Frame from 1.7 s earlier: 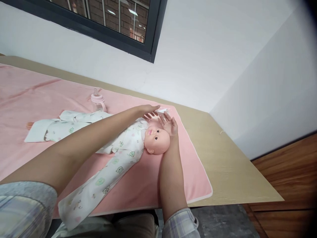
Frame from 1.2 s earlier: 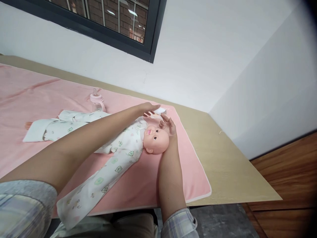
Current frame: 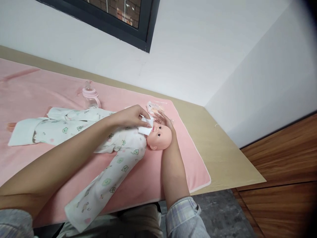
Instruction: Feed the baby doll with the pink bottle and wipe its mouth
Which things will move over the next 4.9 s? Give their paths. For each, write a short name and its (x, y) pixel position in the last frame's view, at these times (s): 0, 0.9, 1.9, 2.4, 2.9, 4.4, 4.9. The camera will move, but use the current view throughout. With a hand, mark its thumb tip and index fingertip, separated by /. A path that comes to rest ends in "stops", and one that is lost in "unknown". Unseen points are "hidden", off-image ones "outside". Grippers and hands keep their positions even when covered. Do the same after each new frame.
white wipe: (146, 126) (148, 127) (151, 122) stops

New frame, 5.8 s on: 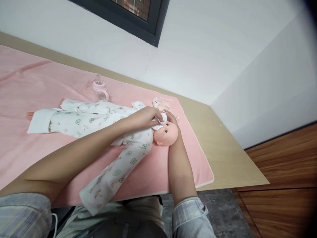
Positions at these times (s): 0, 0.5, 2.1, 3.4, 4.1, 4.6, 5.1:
white wipe: (160, 122) (161, 119) hidden (163, 103) (163, 103) (163, 103) hidden
pink baby bottle: (101, 90) (101, 90) (101, 90) (93, 88) (97, 81) (132, 88) (147, 98)
clear bottle cap: hidden hidden hidden (174, 119) (178, 109) (183, 100) (166, 89)
left hand: (160, 122)/(163, 124) (159, 120)/(162, 121) (128, 80)/(131, 77) (100, 94)/(96, 79) (115, 84)/(100, 73) (141, 96)/(142, 83) (154, 108)/(158, 88)

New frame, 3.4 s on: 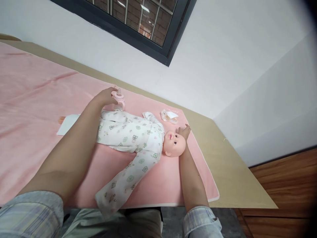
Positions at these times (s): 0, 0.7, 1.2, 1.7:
pink baby bottle: (118, 100) (126, 96) (161, 108) (176, 117)
clear bottle cap: (180, 130) (186, 121) (191, 114) (182, 107)
left hand: (119, 104)/(117, 91) (136, 97)/(122, 86) (158, 110)/(159, 98) (169, 122)/(173, 104)

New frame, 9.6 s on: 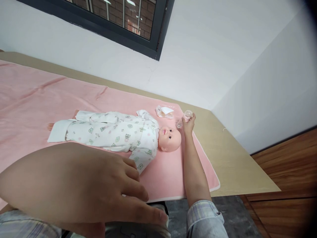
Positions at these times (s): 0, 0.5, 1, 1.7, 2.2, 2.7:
pink baby bottle: (181, 123) (182, 120) (175, 117) (155, 108) (127, 97) (119, 101)
clear bottle cap: (188, 116) (190, 114) (186, 109) (175, 95) (189, 112) (181, 125)

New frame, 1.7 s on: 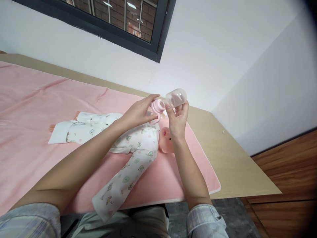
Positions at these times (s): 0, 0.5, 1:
pink baby bottle: (156, 110) (128, 99) (120, 103)
clear bottle cap: (176, 98) (189, 114) (181, 126)
left hand: (157, 116)/(160, 97) (130, 104)/(127, 90) (123, 109)/(117, 97)
right hand: (168, 102)/(181, 90) (184, 114)/(192, 112) (180, 127)/(185, 122)

